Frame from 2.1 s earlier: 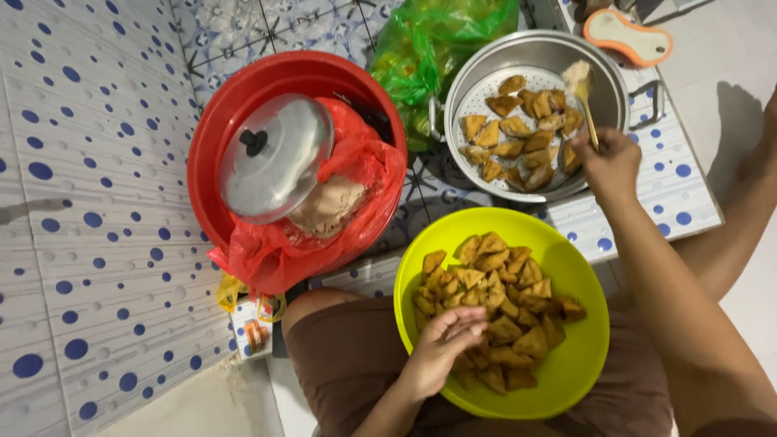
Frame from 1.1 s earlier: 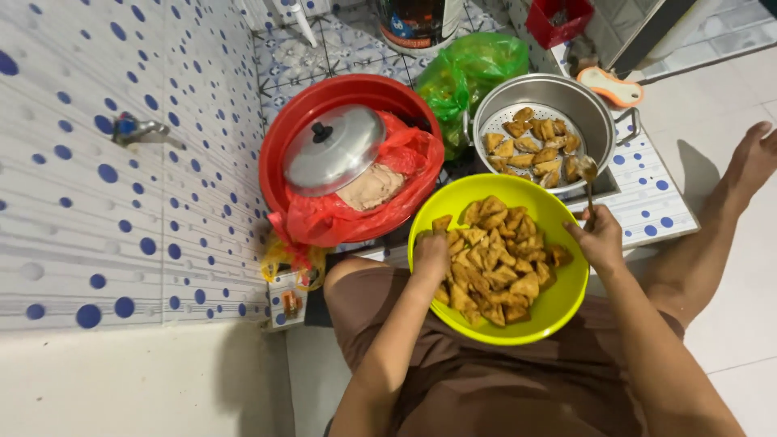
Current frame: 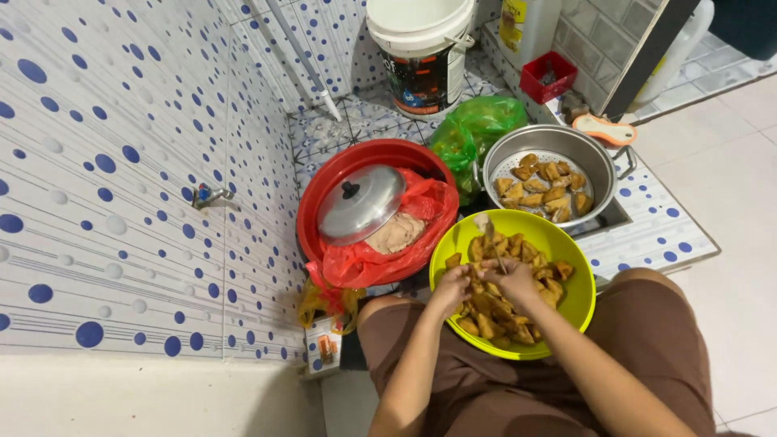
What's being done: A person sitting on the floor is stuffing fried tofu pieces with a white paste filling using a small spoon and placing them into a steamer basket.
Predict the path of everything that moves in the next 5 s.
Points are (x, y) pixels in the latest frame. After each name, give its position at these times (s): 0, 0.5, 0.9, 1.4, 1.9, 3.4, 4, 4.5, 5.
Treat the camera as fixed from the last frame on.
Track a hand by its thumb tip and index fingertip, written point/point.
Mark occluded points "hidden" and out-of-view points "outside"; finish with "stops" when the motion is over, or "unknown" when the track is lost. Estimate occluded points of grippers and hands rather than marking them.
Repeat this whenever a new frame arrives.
small metal spoon: (494, 243) (467, 254) (462, 265) (461, 273) (458, 276) (453, 271) (428, 256) (398, 215) (395, 218)
fried tofu piece: (471, 273) (464, 283) (462, 298) (462, 305) (461, 305) (452, 309) (439, 298) (426, 295) (428, 290)
left hand: (470, 277)/(473, 266) (459, 288)/(460, 281) (472, 310)/(456, 299) (456, 310)/(452, 303) (455, 311)/(450, 304) (447, 312)/(443, 306) (434, 303)/(430, 300) (421, 296)/(419, 294) (422, 293)/(420, 289)
right hand: (483, 276)/(486, 267) (471, 294)/(473, 281) (469, 304)/(469, 293) (472, 312)/(471, 302) (469, 319)/(466, 300) (457, 310)/(459, 303) (442, 277)/(444, 271) (416, 218)/(418, 220) (406, 226)/(406, 228)

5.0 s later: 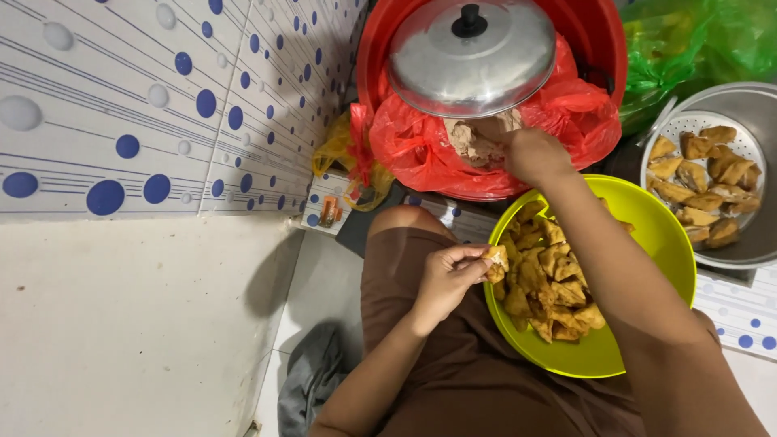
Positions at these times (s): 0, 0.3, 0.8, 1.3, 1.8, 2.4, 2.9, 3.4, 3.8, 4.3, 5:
small metal spoon: (503, 129) (506, 147) (523, 272) (533, 295) (541, 316) (579, 312) (541, 317) (552, 326) (535, 326) (552, 321) (555, 323)
fried tofu piece: (497, 261) (492, 260) (495, 274) (503, 289) (501, 297) (499, 274) (517, 295) (504, 285) (510, 300) (507, 298) (495, 282)
left hand: (489, 262)/(487, 252) (486, 261)/(483, 252) (482, 268)/(487, 260) (489, 282)/(495, 278) (479, 289)/(486, 291) (478, 275)/(485, 266) (507, 306)/(507, 280) (493, 293)/(494, 271) (500, 303)/(502, 282) (495, 287)/(500, 283) (477, 281)/(489, 275)
right hand: (510, 150)/(506, 149) (546, 166)/(531, 160) (554, 304)/(546, 289) (558, 330)/(553, 309) (572, 355)/(568, 333) (604, 362)/(606, 335) (576, 363)/(566, 344) (590, 372)/(577, 357) (575, 367)/(562, 352) (583, 366)/(585, 345) (582, 365)/(585, 347)

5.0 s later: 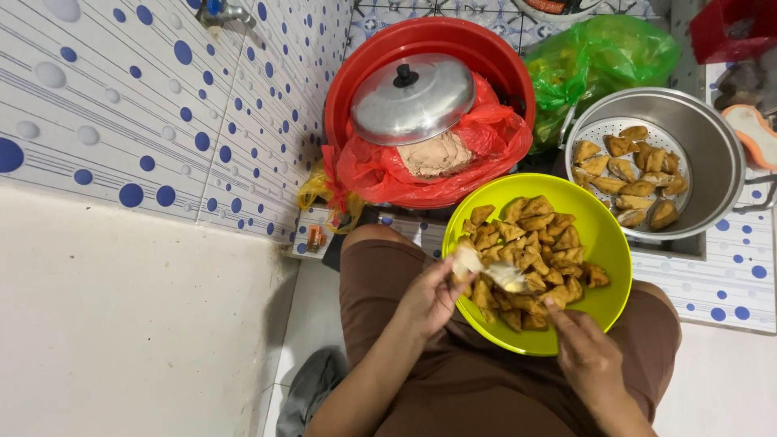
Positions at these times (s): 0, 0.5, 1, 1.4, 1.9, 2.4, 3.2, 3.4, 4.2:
small metal spoon: (523, 288) (519, 286) (523, 282) (520, 295) (543, 253) (535, 267) (531, 284) (533, 282) (528, 258)
fried tofu piece: (465, 261) (486, 279) (487, 286) (472, 257) (489, 287) (486, 261) (493, 263) (501, 281) (525, 300)
left hand: (447, 261)/(459, 257) (469, 274)/(472, 263) (473, 283)/(477, 268) (456, 261)/(456, 249) (474, 278)/(479, 274) (470, 255)/(479, 257) (478, 265)/(481, 250) (485, 278)/(490, 265) (485, 275)/(507, 282)
right hand: (557, 323)/(551, 301) (558, 325)/(550, 303) (563, 325)/(556, 306) (567, 336)/(554, 320) (568, 298)/(567, 277) (568, 305)/(557, 278) (568, 323)/(556, 301) (572, 322)/(559, 299) (536, 309)/(531, 269)

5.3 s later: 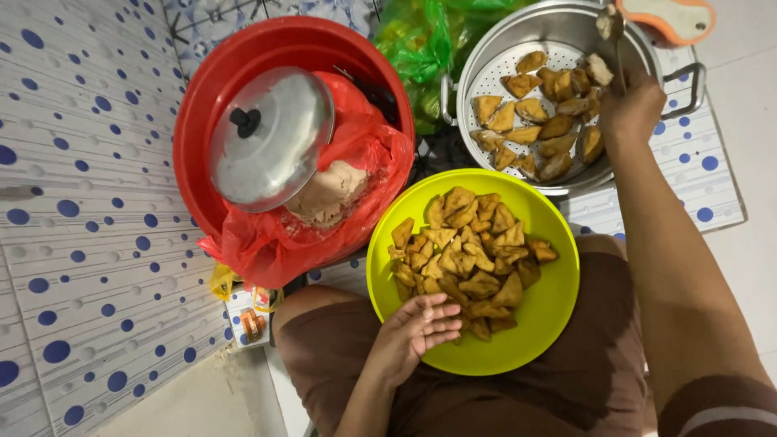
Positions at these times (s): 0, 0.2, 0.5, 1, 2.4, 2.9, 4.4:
small metal spoon: (617, 51) (611, 93) (593, 198) (525, 271) (462, 314) (454, 317) (425, 315)
fried tofu piece: (599, 70) (594, 91) stops
fried tofu piece: hidden hidden hidden hidden (470, 339) (460, 343) (431, 357)
left hand: (428, 311)/(444, 298) (433, 310)/(442, 293) (435, 291)/(433, 275) (464, 282)/(457, 266) (468, 354)/(471, 320) (457, 355)/(455, 323) (422, 358)/(418, 335)
right hand: (611, 92)/(615, 70) (594, 140)/(607, 119) (582, 241)/(588, 219) (519, 311)/(522, 295) (478, 353)/(481, 343) (467, 357)/(468, 340) (440, 360)/(437, 349)

